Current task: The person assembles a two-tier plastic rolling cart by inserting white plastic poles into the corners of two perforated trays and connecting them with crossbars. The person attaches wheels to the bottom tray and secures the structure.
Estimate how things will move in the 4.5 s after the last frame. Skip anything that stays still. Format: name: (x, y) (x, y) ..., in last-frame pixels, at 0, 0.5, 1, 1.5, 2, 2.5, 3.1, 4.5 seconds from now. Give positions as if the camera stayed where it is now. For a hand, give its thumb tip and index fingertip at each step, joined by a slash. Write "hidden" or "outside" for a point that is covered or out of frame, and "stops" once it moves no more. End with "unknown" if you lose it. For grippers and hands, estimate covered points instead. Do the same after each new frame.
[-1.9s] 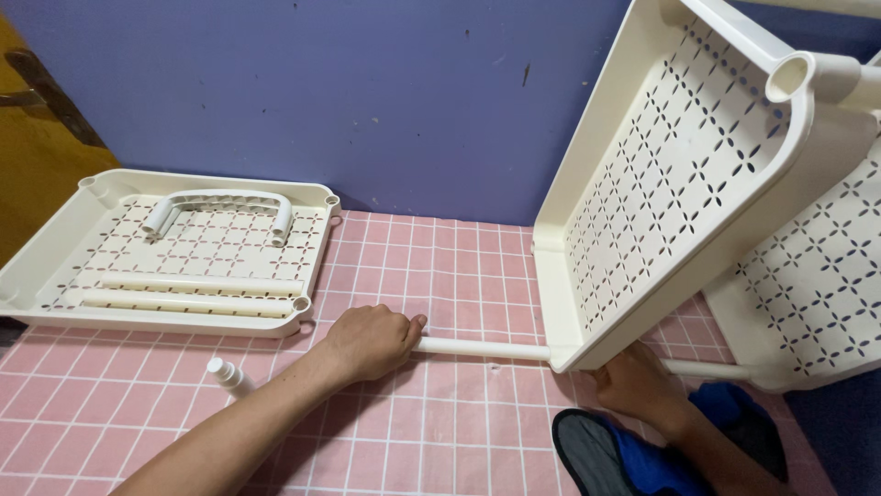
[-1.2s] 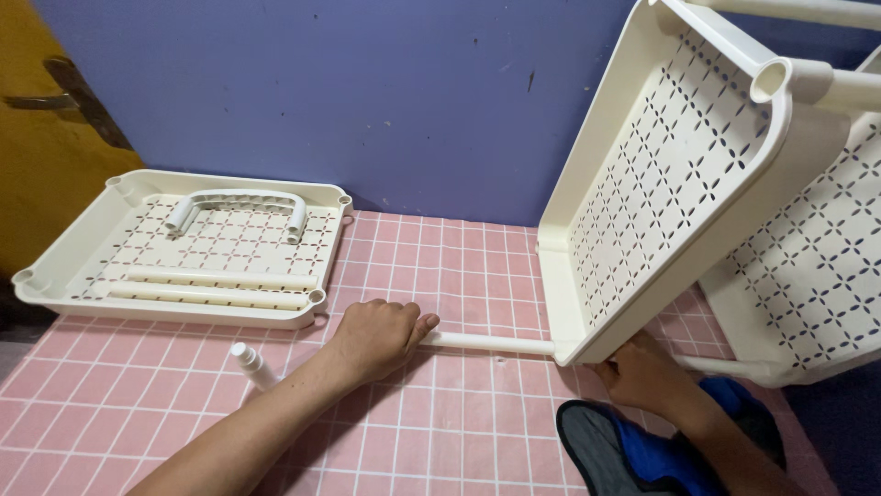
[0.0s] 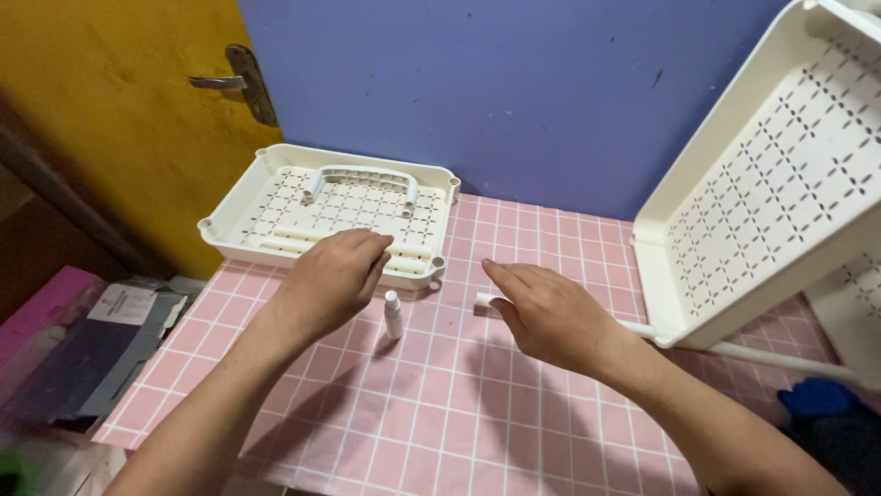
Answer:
white plastic pole: (300, 236) (346, 244) (348, 233) (436, 206) (515, 184) (609, 70) (650, 55) (657, 45)
two-tier white plastic cart frame: (785, 214) (785, 214) (785, 214) (785, 214) (785, 214) (785, 214) (837, 210) (822, 216)
left hand: (384, 258)/(386, 244) (386, 244)/(395, 237) (392, 232)/(403, 225) (523, 215)/(547, 196) (686, 217)/(697, 177) (823, 92)/(819, 46) (874, 72)/(868, 29) (851, 83)/(792, 85)
right hand: (497, 306)/(486, 264) (433, 261)/(422, 234) (444, 259)/(431, 231) (607, 272)/(605, 233) outside outside outside outside

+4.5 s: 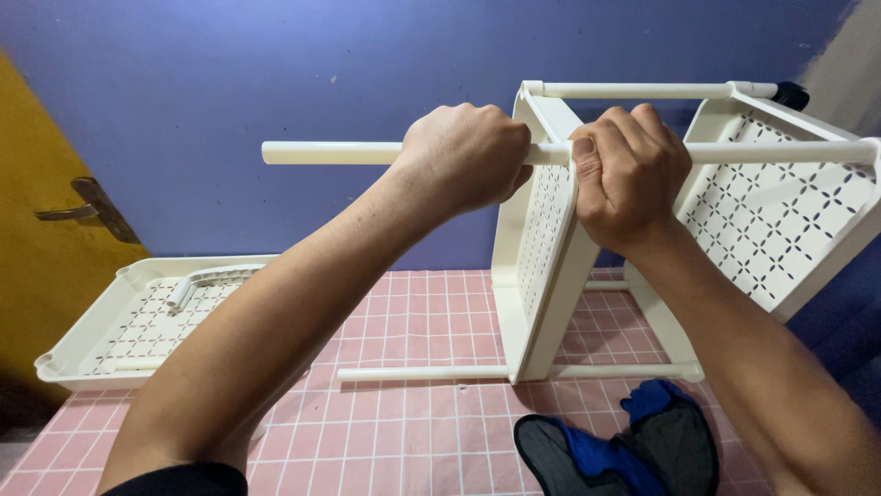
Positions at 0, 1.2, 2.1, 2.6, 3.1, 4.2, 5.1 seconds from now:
white plastic pole: (413, 153) (455, 152) stops
white plastic pole: (140, 364) (140, 364) (140, 364) (182, 371) (182, 341) (416, 293) (436, 287)
two-tier white plastic cart frame: (606, 248) (639, 236) stops
left hand: (521, 167)/(490, 173) (308, 372)/(299, 314) (238, 345)/(259, 343) (261, 366)/(272, 365) (248, 337)/(262, 322) (469, 297)/(473, 289) (483, 295)/(487, 284)
right hand: (581, 139)/(582, 152) (451, 407)/(448, 347) (323, 378)/(315, 339) (315, 366)/(309, 334) (326, 365)/(316, 331) (483, 377)/(473, 350) (459, 377)/(465, 365)

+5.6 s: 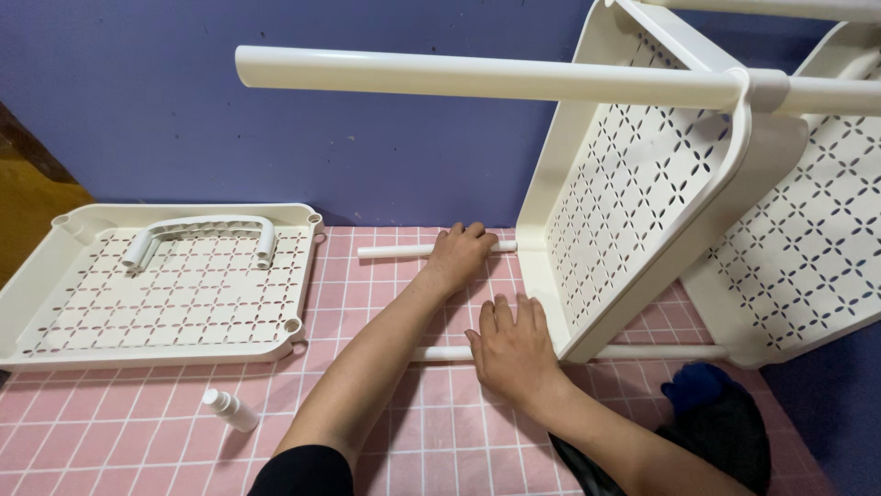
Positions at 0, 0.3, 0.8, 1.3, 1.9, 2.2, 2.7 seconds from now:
left hand: (484, 253)/(490, 242) (487, 255)/(493, 242) (491, 254)/(495, 243) (481, 254)/(481, 239) (465, 259)/(454, 244) (464, 259)/(454, 244) (472, 260)/(460, 252)
right hand: (471, 334)/(487, 302) (461, 330)/(511, 296) (458, 330)/(510, 302) (458, 332)/(508, 303) (470, 316)/(511, 279) (469, 306)/(524, 276) (466, 309)/(512, 291)

